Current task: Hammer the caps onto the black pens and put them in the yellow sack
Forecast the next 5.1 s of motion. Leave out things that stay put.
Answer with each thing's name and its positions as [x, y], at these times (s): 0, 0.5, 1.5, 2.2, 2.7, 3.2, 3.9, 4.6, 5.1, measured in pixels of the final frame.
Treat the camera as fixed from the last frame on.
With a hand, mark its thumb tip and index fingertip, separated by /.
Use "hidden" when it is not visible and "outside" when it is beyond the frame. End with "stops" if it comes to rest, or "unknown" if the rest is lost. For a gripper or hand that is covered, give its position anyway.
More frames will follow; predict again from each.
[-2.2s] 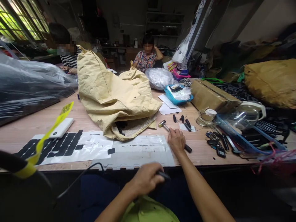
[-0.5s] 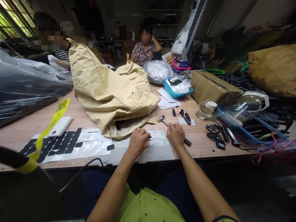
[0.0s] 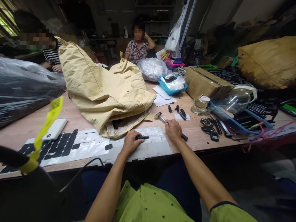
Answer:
small hammer with black grip: [171, 126] [160, 145] [173, 128] [172, 126] stops
right hand: [167, 124]/[165, 122] [158, 144]/[152, 136] [168, 125]/[165, 121] [168, 123]/[166, 119] [168, 124]/[167, 120] [168, 124]/[166, 120] [168, 124]/[166, 121] [168, 123]/[166, 120] [168, 126]/[165, 124]

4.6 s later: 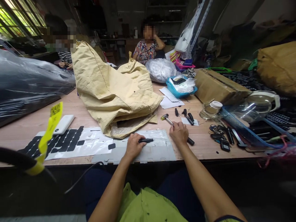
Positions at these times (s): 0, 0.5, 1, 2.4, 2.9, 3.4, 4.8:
small hammer with black grip: [177, 129] [176, 130] [158, 149] [177, 134] stops
left hand: [144, 143]/[146, 139] [145, 141]/[146, 138] [146, 140]/[147, 137] [155, 175]/[155, 172] unknown
right hand: [173, 126]/[171, 123] [173, 129]/[170, 127] [159, 149]/[152, 141] [172, 129]/[168, 125] stops

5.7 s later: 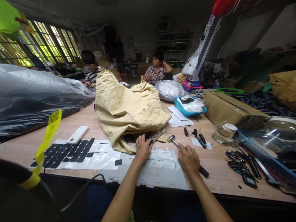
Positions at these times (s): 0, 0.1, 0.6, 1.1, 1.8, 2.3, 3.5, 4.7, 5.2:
small hammer with black grip: [187, 155] [187, 156] [187, 155] [187, 155] [188, 155] [177, 170] [189, 158] [188, 158] [187, 156]
black pen: [150, 141] [150, 141] [158, 162] [157, 161] [157, 161] [157, 160] [156, 160] hidden hidden
left hand: [150, 145]/[152, 140] [149, 144]/[151, 138] [158, 166]/[161, 160] [157, 163]/[159, 159] [158, 163]/[158, 159] [158, 162]/[158, 158] [156, 161]/[157, 159] outside [146, 141]/[143, 141]
right hand: [181, 150]/[178, 144] [181, 150]/[178, 144] [181, 150]/[178, 144] [182, 150]/[178, 144] [180, 149]/[178, 146] [176, 167]/[170, 161] [182, 152]/[179, 148] stops

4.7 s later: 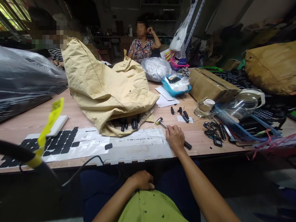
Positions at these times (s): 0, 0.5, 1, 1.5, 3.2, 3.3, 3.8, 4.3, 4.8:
small hammer with black grip: [173, 133] [172, 132] [172, 132] [160, 146] [174, 131] [174, 131] [173, 131] [173, 131] [169, 135]
black pen: hidden [132, 124] [145, 140] [146, 139] hidden hidden hidden hidden hidden
black pen: [123, 127] [123, 127] [123, 127] [123, 127] [123, 127] [123, 127] [122, 126] [146, 140] [146, 140]
left hand: [154, 189]/[154, 188] [134, 124]/[132, 125] [145, 143]/[144, 140] [146, 143]/[145, 140] unknown
right hand: [167, 129]/[166, 127] [166, 129]/[165, 127] [167, 129]/[165, 126] [158, 146]/[152, 139] [168, 127]/[167, 126] [168, 127]/[167, 126] [168, 127]/[166, 126] [167, 127]/[166, 126] [167, 132]/[162, 130]

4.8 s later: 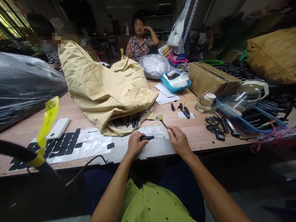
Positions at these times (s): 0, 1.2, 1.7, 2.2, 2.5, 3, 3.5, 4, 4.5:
small hammer with black grip: [171, 132] [172, 125] [172, 125] [172, 125] [172, 125] [171, 125] [170, 124] [171, 127] [157, 144]
black pen: [128, 122] [128, 122] [128, 122] [128, 122] [128, 122] [127, 122] [145, 136] stops
left hand: [145, 140]/[146, 137] [145, 137]/[146, 137] [152, 169]/[152, 169] [154, 180]/[154, 180] [155, 151]/[154, 155] [127, 123]/[125, 122] [142, 137]/[145, 136] [144, 138]/[144, 135] [145, 138]/[144, 137]
right hand: [168, 129]/[163, 127] [166, 121]/[164, 118] [166, 122]/[164, 119] [165, 122]/[164, 120] [165, 122]/[164, 120] [165, 122]/[164, 120] [165, 122]/[163, 120] [167, 125]/[163, 124] [156, 143]/[149, 136]

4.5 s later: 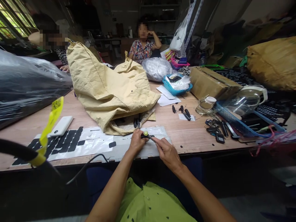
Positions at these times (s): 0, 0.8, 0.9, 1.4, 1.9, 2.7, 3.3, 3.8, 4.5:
small hammer with black grip: [158, 144] [174, 129] [174, 127] [175, 128] [175, 127] [173, 127] [173, 126] [162, 142] [164, 145]
black pen: [148, 136] [149, 137] [149, 137] [166, 177] hidden hidden hidden hidden hidden
black pen: [136, 123] [136, 123] [136, 123] [136, 123] [136, 123] [134, 123] [146, 138] stops
left hand: [146, 139]/[145, 138] [146, 139]/[147, 137] [146, 138]/[147, 136] [163, 178]/[163, 174] unknown
right hand: [157, 143]/[150, 137] [169, 125]/[166, 121] [169, 123]/[166, 120] [169, 123]/[167, 120] [169, 123]/[167, 121] [168, 124]/[167, 121] [168, 123]/[166, 120] [160, 140]/[155, 134] [163, 144]/[156, 138]

